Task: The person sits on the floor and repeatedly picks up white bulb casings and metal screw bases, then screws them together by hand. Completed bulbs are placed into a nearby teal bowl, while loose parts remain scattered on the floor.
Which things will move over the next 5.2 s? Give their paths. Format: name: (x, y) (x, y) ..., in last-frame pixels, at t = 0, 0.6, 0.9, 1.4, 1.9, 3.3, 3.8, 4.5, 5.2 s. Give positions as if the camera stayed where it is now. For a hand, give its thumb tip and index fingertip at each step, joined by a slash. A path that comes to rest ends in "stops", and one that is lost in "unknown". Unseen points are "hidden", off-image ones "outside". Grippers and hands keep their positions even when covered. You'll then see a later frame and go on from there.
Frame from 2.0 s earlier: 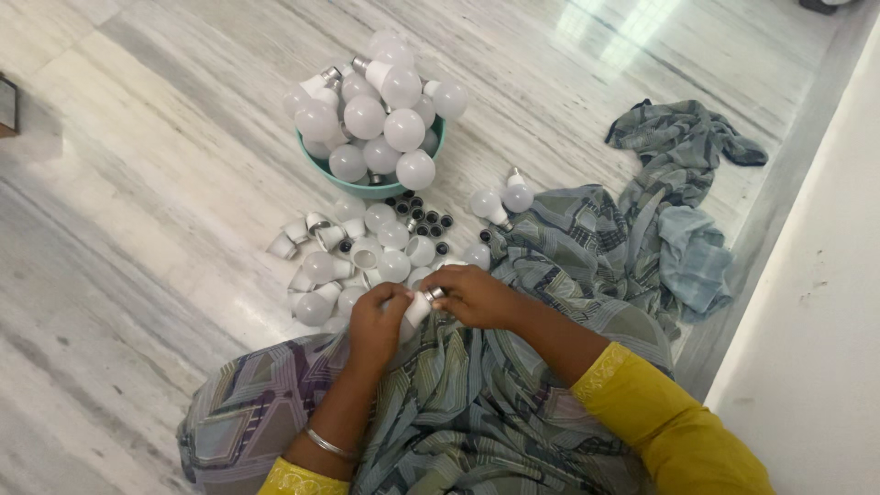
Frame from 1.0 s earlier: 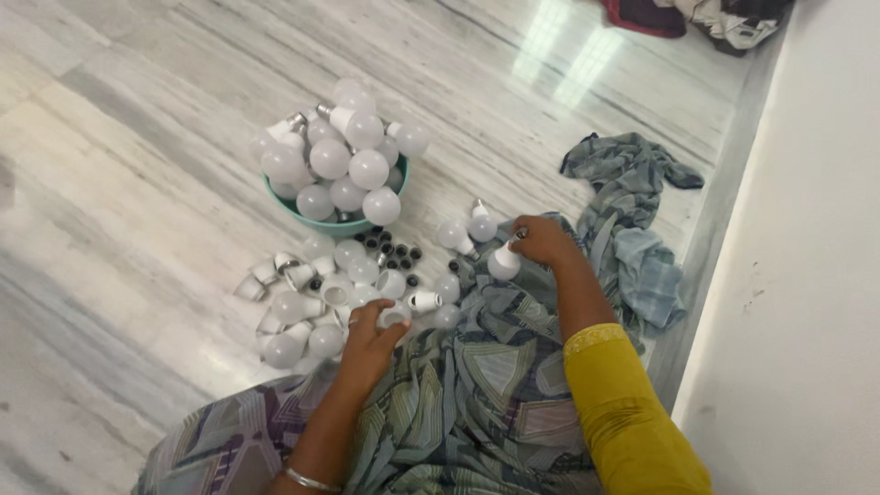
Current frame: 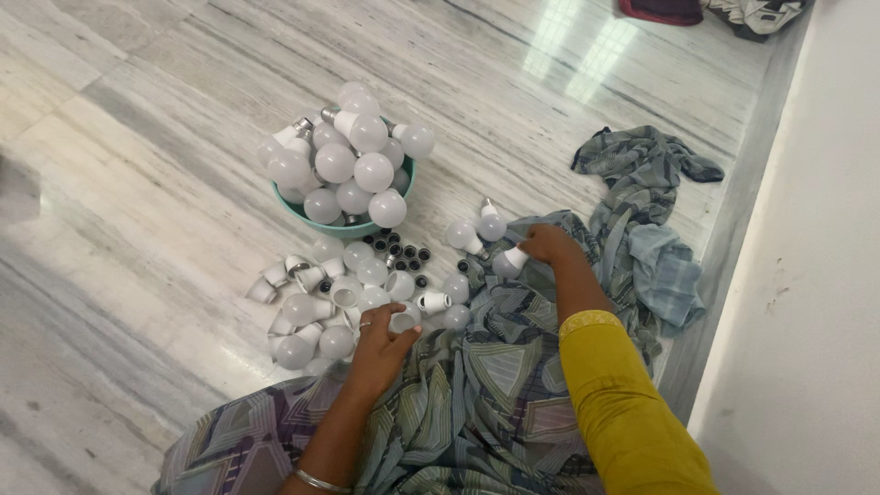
white LED bulb with metal base: (510, 261) (504, 257) (501, 258) (496, 259) stops
white plastic bulb casing: (261, 290) hidden hidden hidden (427, 291) (403, 318) (406, 332) (393, 295) (389, 295)
left hand: (417, 329)/(402, 306) (299, 266)/(284, 253) (257, 298)/(230, 280) (257, 296)/(254, 288) (396, 296)/(395, 293) (354, 294)/(375, 299) (369, 302)/(394, 312) (347, 279)/(367, 276) (363, 286)/(362, 287)
right hand: (519, 246)/(529, 239) (493, 255)/(500, 239) (479, 271)/(480, 255) (456, 280)/(456, 260) (410, 310)/(410, 269) (383, 308)/(385, 297) (392, 320)/(392, 315) (408, 274)/(402, 243) (423, 322)/(417, 301)

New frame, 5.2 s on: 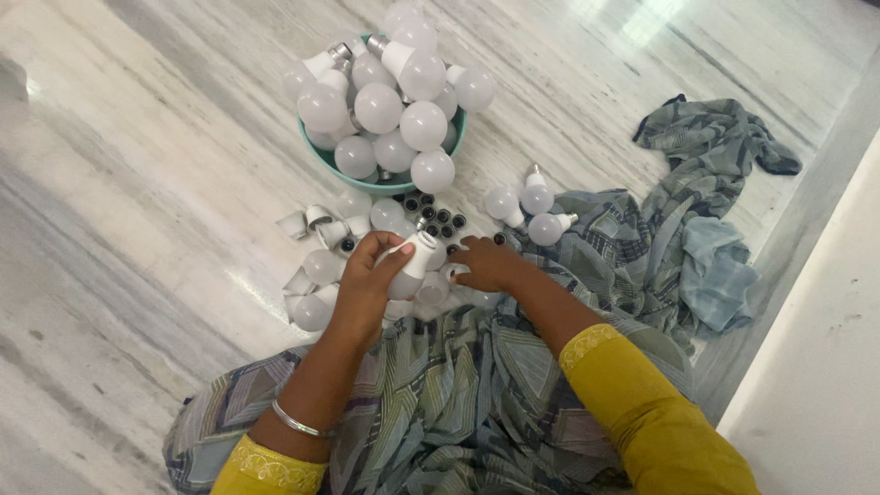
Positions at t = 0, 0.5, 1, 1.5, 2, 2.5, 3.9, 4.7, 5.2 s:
white plastic bulb casing: (424, 253) (424, 258) (421, 257) (422, 259) (421, 256) (422, 256) (429, 287) (435, 277) (441, 284)
metal bulb base: hidden hidden hidden hidden (452, 243) (453, 249) (441, 291) (462, 267) (464, 280)
left hand: (406, 248)/(403, 247) (410, 252)/(407, 251) (410, 252)/(407, 251) (412, 252)/(407, 250) (411, 251)/(408, 249) (414, 253)/(409, 249) (436, 290)/(430, 259) (421, 249)/(424, 238) (409, 253)/(425, 251)
right hand: (454, 283)/(447, 260) (445, 292)/(442, 263) (447, 297)/(450, 270) (436, 277)/(433, 246) (451, 255)/(443, 236) (454, 264)/(452, 234) (436, 282)/(435, 292) (437, 260)/(444, 263) (434, 283)/(447, 281)

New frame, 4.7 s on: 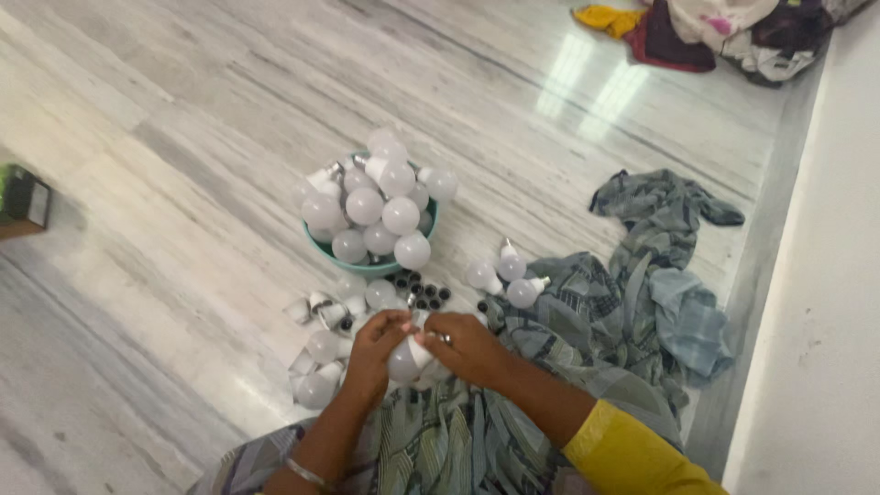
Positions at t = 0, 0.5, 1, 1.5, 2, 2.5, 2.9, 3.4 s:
white plastic bulb casing: (421, 351) (426, 357) (432, 358) (437, 339) (437, 341) (434, 337) (424, 334) (424, 335)
frosted bulb dome: (403, 362) (404, 360) (409, 365) (412, 344) (410, 347) (408, 344) (399, 342) (396, 345)
left hand: (405, 325)/(410, 316) (396, 331)/(411, 328) (410, 337)/(422, 335) (425, 347)/(426, 322) (432, 355)/(428, 330) (433, 354)/(427, 327) (424, 348)/(416, 324) (419, 345)/(415, 328)
right hand: (419, 334)/(427, 337) (417, 354)/(432, 354) (422, 337)/(433, 360) (431, 331)/(435, 333) (429, 335)/(430, 338) (428, 339)/(429, 324) (446, 333)/(443, 321) (444, 333)/(442, 327)

